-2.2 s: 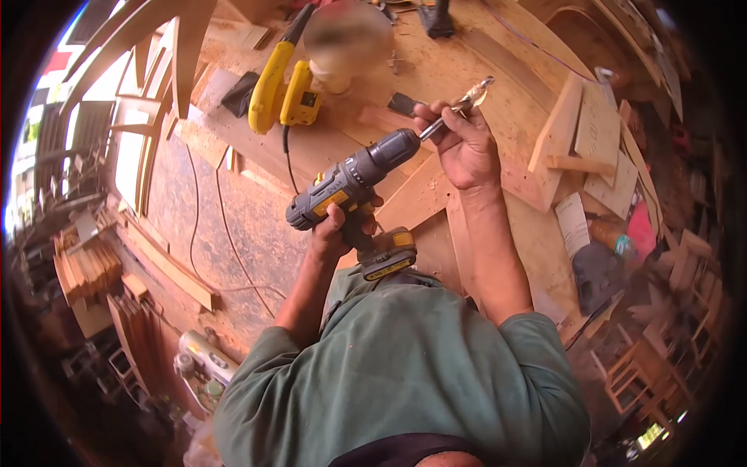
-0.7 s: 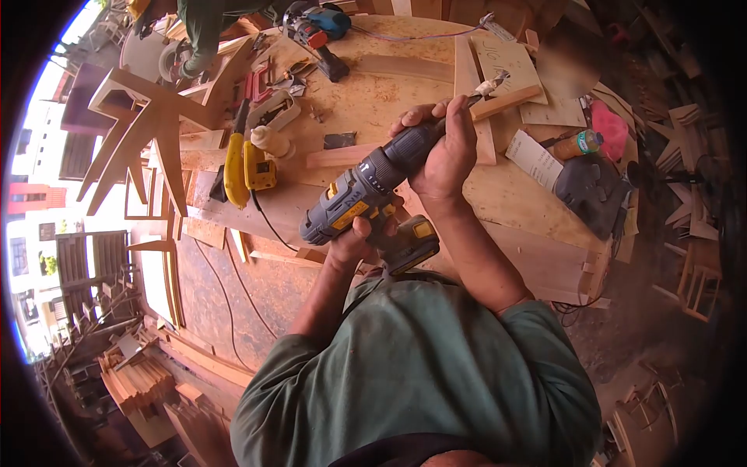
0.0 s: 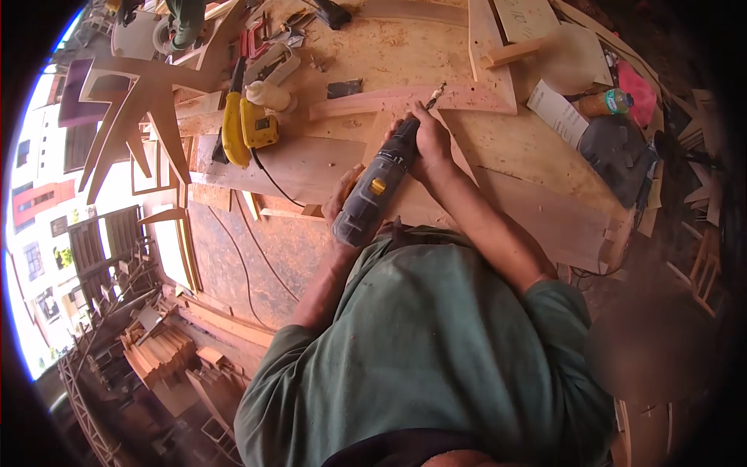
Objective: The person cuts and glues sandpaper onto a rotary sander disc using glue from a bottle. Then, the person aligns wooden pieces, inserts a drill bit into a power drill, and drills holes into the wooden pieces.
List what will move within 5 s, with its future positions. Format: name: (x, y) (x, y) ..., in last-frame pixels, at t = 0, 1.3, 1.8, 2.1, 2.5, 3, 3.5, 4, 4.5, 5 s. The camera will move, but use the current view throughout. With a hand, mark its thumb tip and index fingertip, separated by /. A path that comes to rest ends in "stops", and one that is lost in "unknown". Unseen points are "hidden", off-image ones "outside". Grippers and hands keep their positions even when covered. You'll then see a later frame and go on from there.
grey and yellow cordless drill: (376, 189) (361, 213) (347, 204) (332, 187) (341, 151) (362, 114) (372, 94) (379, 92) (368, 99) (374, 101)
metal drill bit with tape collar: (435, 96) (410, 141) (397, 144) (405, 135) (417, 120) (432, 110) (439, 104) stops
left hand: (389, 199)/(358, 166) (383, 230)/(360, 191) (365, 220)/(346, 182) (355, 201)/(347, 165) (356, 171)/(359, 146) unknown
right hand: (416, 101)/(408, 114) (373, 156)/(374, 158) (373, 144)/(370, 159) (354, 163)/(372, 122) (329, 189)/(336, 132) (339, 137)/(362, 94) (352, 113)/(376, 78) (362, 112)/(381, 77) (352, 122)/(371, 81) (359, 120)/(378, 84)

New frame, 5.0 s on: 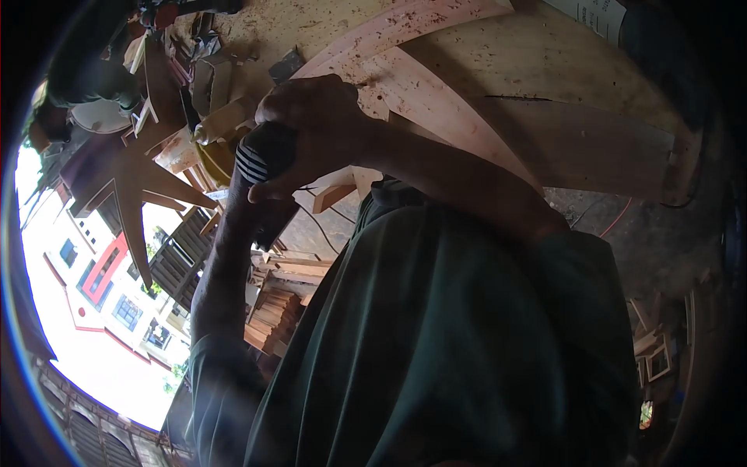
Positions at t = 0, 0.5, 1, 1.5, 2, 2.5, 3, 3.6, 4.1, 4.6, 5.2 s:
grey and yellow cordless drill: (271, 149) (270, 146) (290, 130) (286, 166) (277, 198) (281, 187) (288, 183) (308, 153) (273, 144) (339, 3) outside
metal drill bit with tape collar: (363, 84) (366, 81) (362, 83) (357, 104) (366, 109) (371, 104) (371, 103) (374, 99) (375, 68) outside outside
right hand: (266, 193)/(265, 119) (268, 196)/(266, 118) (391, 109)/(383, 66) (397, 100)/(393, 65) (271, 246)/(260, 173) (270, 229)/(264, 162) (279, 222)/(270, 160) (408, 110)/(412, 81) (408, 112)/(412, 85) (408, 111)/(415, 88) (412, 77)/(435, 46)

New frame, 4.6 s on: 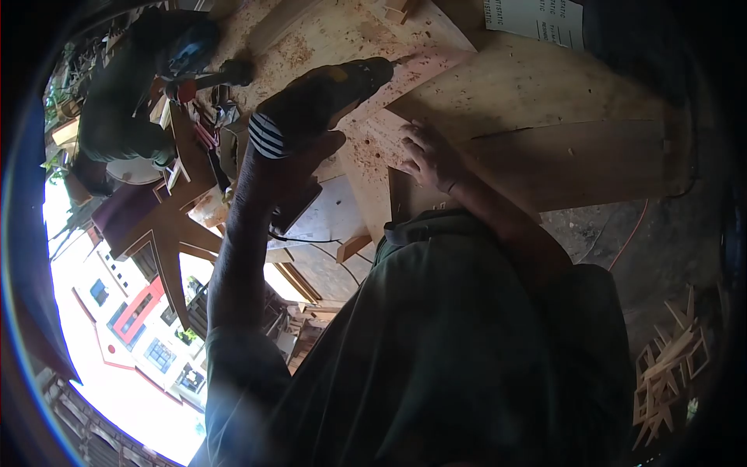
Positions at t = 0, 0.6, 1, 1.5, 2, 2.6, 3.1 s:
grey and yellow cordless drill: (313, 100) (320, 70) (279, 73) (283, 69) (299, 64) (299, 64) (333, 67)
metal drill bit with tape collar: (403, 60) (403, 57) (414, 58) (414, 57) (418, 58) (417, 59) (412, 57)
left hand: (343, 138)/(342, 91) (334, 109)/(345, 60) (294, 108)/(297, 69) (301, 112)/(303, 72) (311, 109)/(317, 66) (323, 107)/(327, 68) (349, 107)/(349, 69)
right hand: (404, 165)/(406, 144) (392, 140)/(406, 109) (243, 109)/(287, 57) (255, 97)/(294, 55) (262, 99)/(304, 47) (266, 97)/(305, 49) (418, 15)/(421, 12)

